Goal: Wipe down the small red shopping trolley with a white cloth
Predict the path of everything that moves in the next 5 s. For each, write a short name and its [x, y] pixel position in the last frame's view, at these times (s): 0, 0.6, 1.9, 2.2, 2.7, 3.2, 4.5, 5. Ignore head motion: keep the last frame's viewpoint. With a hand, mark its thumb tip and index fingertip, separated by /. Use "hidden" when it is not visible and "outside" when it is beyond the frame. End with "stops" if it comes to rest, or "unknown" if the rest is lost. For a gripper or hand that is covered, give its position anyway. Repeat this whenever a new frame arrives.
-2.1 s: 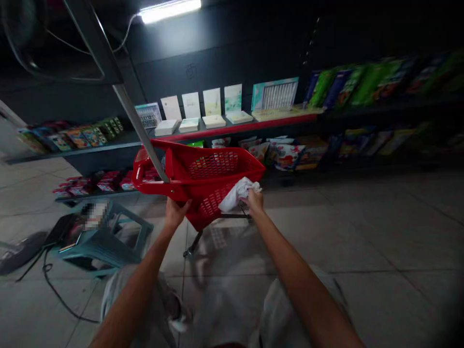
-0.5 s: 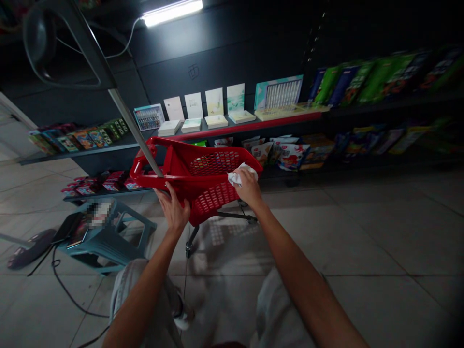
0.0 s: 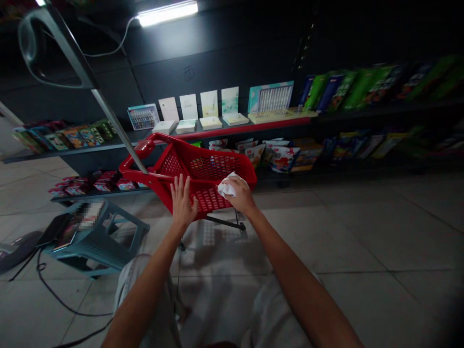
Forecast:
small red shopping trolley: [196, 181] [189, 183] [184, 188] [185, 190] [182, 192] [181, 191] [184, 185] [184, 182]
white cloth: [229, 185] [227, 205] [236, 197] [239, 192] [246, 196] [235, 211] hidden [213, 234]
left hand: [195, 198]/[189, 177] [189, 197]/[189, 182] [178, 193]/[177, 192] [171, 195]/[172, 195] [172, 196]/[159, 187] [179, 200]/[154, 194] [199, 206]/[177, 194] [197, 205]/[176, 194]
right hand: [226, 192]/[222, 183] [229, 213]/[219, 211] [234, 204]/[232, 192] [238, 197]/[237, 186] [247, 191]/[246, 188] [233, 214]/[233, 206] unknown

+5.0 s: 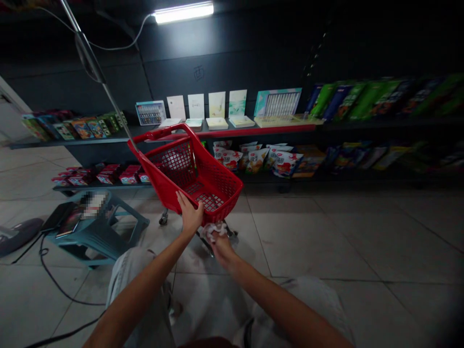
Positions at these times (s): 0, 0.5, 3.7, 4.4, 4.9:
white cloth: [214, 231] [208, 228] [235, 198] [226, 200] [225, 203]
left hand: [200, 201]/[181, 190] [203, 200]/[182, 189] [195, 225]/[187, 208] [203, 226]/[207, 215] [187, 228]/[193, 221]
right hand: [211, 229]/[214, 224] [212, 214]/[214, 214] [235, 199]/[238, 193] [222, 203]/[220, 198] [224, 207]/[220, 199]

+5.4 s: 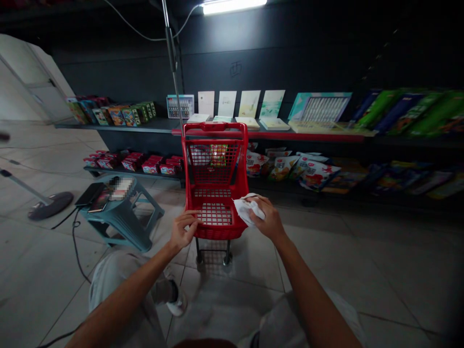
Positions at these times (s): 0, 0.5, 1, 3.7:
small red shopping trolley: [215, 185] [220, 189] [234, 191] [245, 216]
white cloth: [247, 208] [252, 216] [270, 219] [238, 206]
left hand: [198, 222]/[204, 226] [197, 201]/[198, 189] [210, 205]/[212, 189] [211, 222]/[209, 196]
right hand: [250, 210]/[245, 201] [255, 215]/[248, 209] [275, 219]/[267, 213] [230, 214]/[229, 210]

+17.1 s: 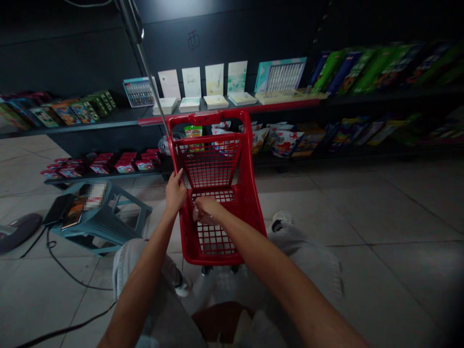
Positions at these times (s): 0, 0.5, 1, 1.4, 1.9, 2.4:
white cloth: hidden hidden hidden [191, 184] [196, 209] [203, 239]

